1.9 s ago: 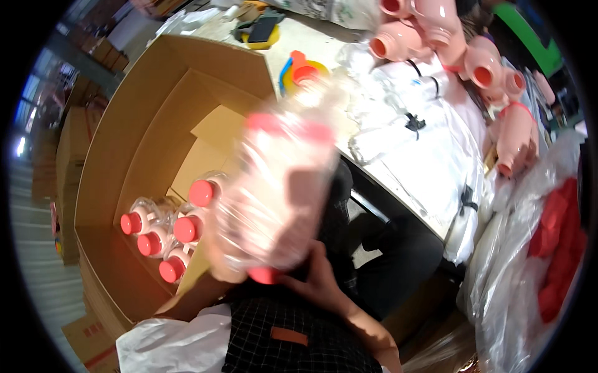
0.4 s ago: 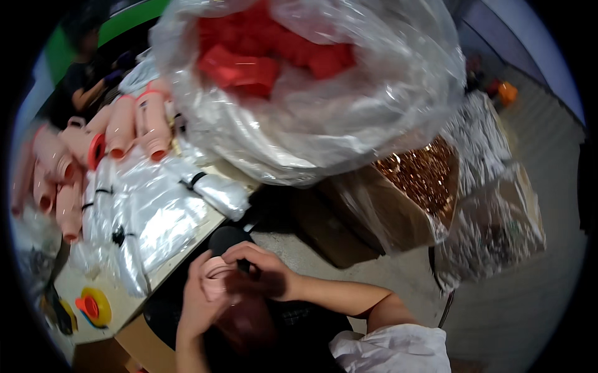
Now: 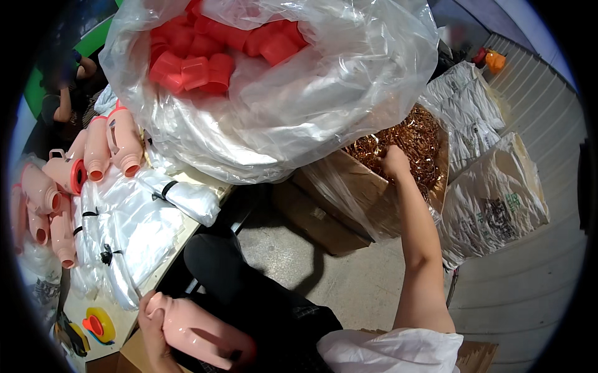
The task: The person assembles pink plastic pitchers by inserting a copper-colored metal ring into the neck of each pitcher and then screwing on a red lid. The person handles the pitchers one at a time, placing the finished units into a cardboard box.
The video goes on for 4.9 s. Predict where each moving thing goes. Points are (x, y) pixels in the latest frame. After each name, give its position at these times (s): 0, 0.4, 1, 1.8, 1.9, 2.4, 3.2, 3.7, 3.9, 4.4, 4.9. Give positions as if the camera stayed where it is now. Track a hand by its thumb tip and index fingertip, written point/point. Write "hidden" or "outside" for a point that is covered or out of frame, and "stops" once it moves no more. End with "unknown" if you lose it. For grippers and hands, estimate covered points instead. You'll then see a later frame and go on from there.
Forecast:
pink plastic pitcher: (199, 332) (199, 333) (191, 339) (186, 347) (187, 345) (192, 342) (205, 348) (180, 324) (177, 312) (181, 318) (154, 295)
copper metal ring: hidden hidden (150, 285) (164, 328) (164, 326) (179, 327) (203, 344) (182, 335) (201, 352) (195, 327) (191, 308)
red plastic lid: hidden hidden hidden hidden hidden hidden hidden hidden hidden (189, 87) (209, 109)
left hand: (156, 311)/(151, 294) (167, 313)/(158, 297) (170, 323)/(153, 304) (146, 324)/(147, 302) (152, 325)/(152, 306) (170, 330)/(159, 317) (175, 337)/(171, 322) (187, 340)/(196, 330) (189, 328)/(191, 315) (182, 341)/(179, 328) (169, 322)/(156, 310)
right hand: (378, 156)/(382, 156) (374, 169)/(378, 183) (158, 257)/(153, 284) (177, 330)/(171, 327) (176, 330)/(170, 328) (188, 320)/(187, 318) (174, 319)/(173, 313) (191, 356)/(168, 329) (207, 328)/(190, 320) (202, 104)/(200, 76) (203, 121)/(210, 98)

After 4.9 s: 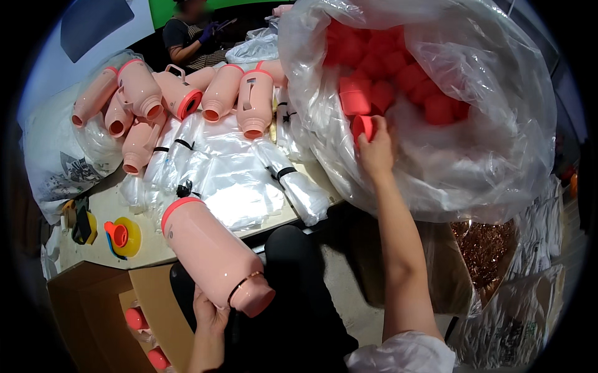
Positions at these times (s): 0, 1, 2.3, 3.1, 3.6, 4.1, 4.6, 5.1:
pink pitcher with red lid in clear bag: (160, 360) (160, 360) (160, 360) (160, 360) (156, 359) (153, 359) (171, 363) (168, 365)
pink plastic pitcher: (215, 254) (244, 283) (217, 298) (127, 295) (140, 297) (133, 300) (139, 303) (135, 306)
red plastic lid: (364, 129) hidden hidden (142, 310) (170, 314) (164, 301) (149, 283) (147, 290)
clear plastic bag: hidden (228, 196) (226, 275) (120, 292) (133, 297) (129, 305) stops
left hand: (213, 284)/(206, 265) (242, 207)/(239, 207) (225, 306)/(211, 281) (117, 292)/(119, 296) (154, 304)/(157, 312) (167, 340)/(175, 339) (178, 346)/(177, 342) (177, 351)/(168, 338)
right hand: (358, 138)/(372, 121) (281, 276)/(267, 254) (285, 301)/(282, 293) (219, 326)/(207, 311) (165, 292)/(155, 283) (150, 313)/(134, 309) (129, 290)/(125, 280) (138, 302)/(131, 285)

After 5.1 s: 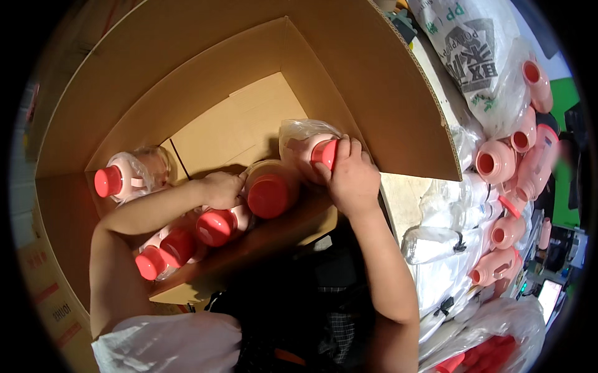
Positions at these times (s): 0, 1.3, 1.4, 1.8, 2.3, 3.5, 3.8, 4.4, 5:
pink pitcher with red lid in clear bag: (222, 222) hidden hidden hidden hidden (240, 251) stops
pink plastic pitcher: (310, 154) hidden hidden hidden hidden (332, 183) stops
red plastic lid: (326, 155) hidden hidden hidden hidden (344, 164) stops
pink plastic pitcher: (495, 267) (371, 349) (372, 348) (363, 341) (358, 335) (367, 349) (370, 351) (376, 357) (382, 359)
copper metal ring: hidden hidden hidden hidden hidden (400, 338) (388, 342) (381, 350) (383, 350)
left hand: (236, 198)/(246, 173) (401, 353)/(423, 339) (400, 358)/(416, 338) (411, 338)/(415, 304) (409, 320)/(409, 296) (400, 336)/(410, 320) (391, 342)/(403, 322) (390, 344)/(403, 328) (397, 323)/(398, 323)
right hand: (321, 161)/(345, 146) (401, 360)/(413, 353) outside outside outside (402, 345)/(401, 346) (383, 349)/(391, 353) (388, 349)/(395, 346) (405, 347)/(416, 330)

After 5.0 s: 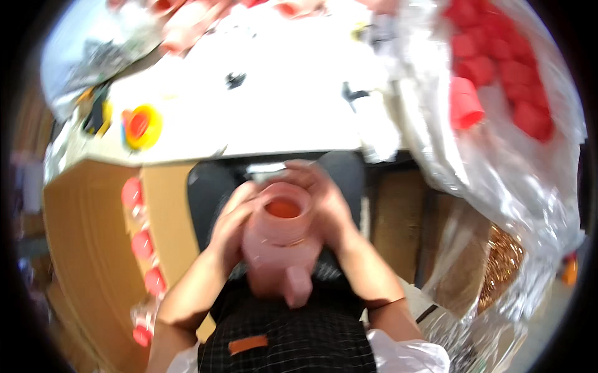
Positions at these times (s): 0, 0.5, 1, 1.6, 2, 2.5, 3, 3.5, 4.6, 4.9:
pink plastic pitcher: (280, 244) (262, 193) (240, 157) (309, 245) (309, 227) (307, 228) (289, 220) (117, 263) hidden hidden
copper metal ring: (282, 233) (271, 257) (278, 212) hidden hidden hidden hidden hidden hidden hidden
red plastic lid: (467, 111) (467, 111) (397, 144) (252, 274) (253, 258) (208, 273) (179, 281) (159, 286) hidden hidden
clear plastic bag: hidden hidden hidden hidden (302, 100) (335, 112) (300, 199) (107, 253) hidden hidden
pink plastic pitcher: outside outside outside outside outside outside outside outside outside (253, 58)
left hand: (252, 201)/(268, 194) (250, 219)/(259, 204) (225, 199)/(221, 169) (274, 219)/(283, 212) (296, 98)/(296, 102) (311, 143)/(312, 150) (251, 229)/(244, 188) (150, 301)/(144, 291) (145, 248)/(130, 245) (168, 174)/(146, 151)
right hand: (283, 205)/(280, 177) (369, 213)/(369, 197) (417, 157)/(413, 131) (341, 206)/(328, 184) (321, 180)/(318, 168) (339, 151)/(341, 149) (320, 243)/(318, 240) (173, 311)/(148, 278) outside (304, 52)/(332, 22)

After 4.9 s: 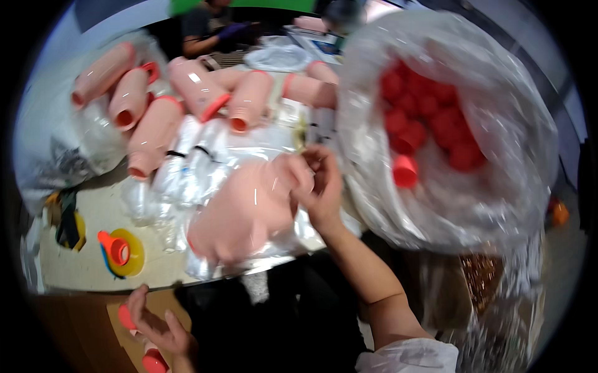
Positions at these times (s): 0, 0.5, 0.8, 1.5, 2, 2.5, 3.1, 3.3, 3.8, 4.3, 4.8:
pink plastic pitcher: (248, 210) (269, 340) (279, 341) (275, 346) (276, 359) (279, 353) (280, 353) (279, 352) (280, 351) (285, 357) (321, 337)
copper metal ring: hidden hidden hidden (458, 268) (261, 317) (266, 321) (274, 338) (275, 338) (278, 342) (285, 352) (318, 324)
left hand: (180, 310)/(151, 290) (244, 317)/(233, 283) (262, 307)/(252, 286) (247, 310)/(241, 289) (248, 325)/(237, 290) (261, 326)/(249, 303) (264, 341)/(254, 319) (262, 342)/(252, 318) (262, 344)/(252, 319) (252, 339)/(261, 322) (232, 321)/(234, 311)
right hand: (285, 193)/(302, 156) (440, 271)/(439, 270) (462, 275)/(463, 273) (453, 286)/(456, 283) (286, 335)/(283, 331) (290, 323)/(296, 320) (293, 329)/(299, 328) (294, 327)/(298, 326) (294, 324)/(292, 321) (272, 321)/(269, 313) (314, 348)/(314, 310)

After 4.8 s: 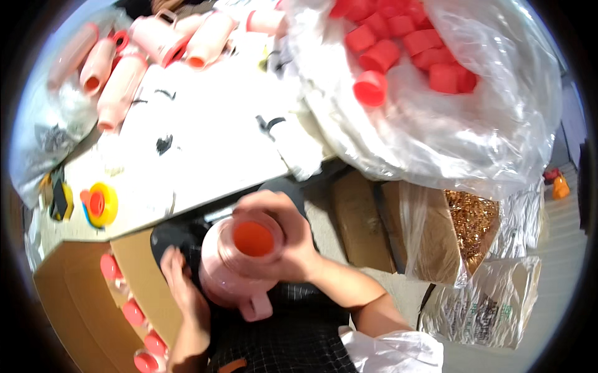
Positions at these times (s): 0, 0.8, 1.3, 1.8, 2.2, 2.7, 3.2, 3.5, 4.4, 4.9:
pink plastic pitcher: (238, 261) (227, 271) (199, 265) (266, 260) (267, 257) (261, 262) (243, 252) (184, 269) (149, 365) hidden
copper metal ring: (239, 246) (267, 328) hidden hidden hidden hidden hidden hidden hidden hidden
red plastic lid: (370, 89) (379, 93) (248, 313) hidden hidden hidden hidden hidden outside hidden
clear plastic bag: hidden hidden hidden hidden (233, 148) (256, 162) (250, 227) (173, 257) (148, 362) hidden
pink plastic pitcher: (121, 90) (121, 90) (121, 90) (121, 90) (121, 90) (121, 90) (121, 90) (121, 90) (121, 90) (137, 140)
left hand: (181, 251)/(188, 243) (210, 281)/(217, 269) (162, 278)/(159, 260) (219, 239)/(227, 243) (225, 144)/(221, 148) (241, 182)/(245, 189) (209, 267)/(193, 243) (197, 314)/(174, 306) (153, 352)/(140, 354) (135, 259)/(114, 248)
right hand: (236, 277)/(233, 228) (388, 98)/(398, 78) (247, 290)/(241, 290) (278, 242)/(259, 215) (275, 235)/(257, 214) (265, 192)/(264, 186) (279, 256)/(281, 251) (238, 310)/(229, 292) (148, 153)/(162, 132) (173, 166)/(176, 159)

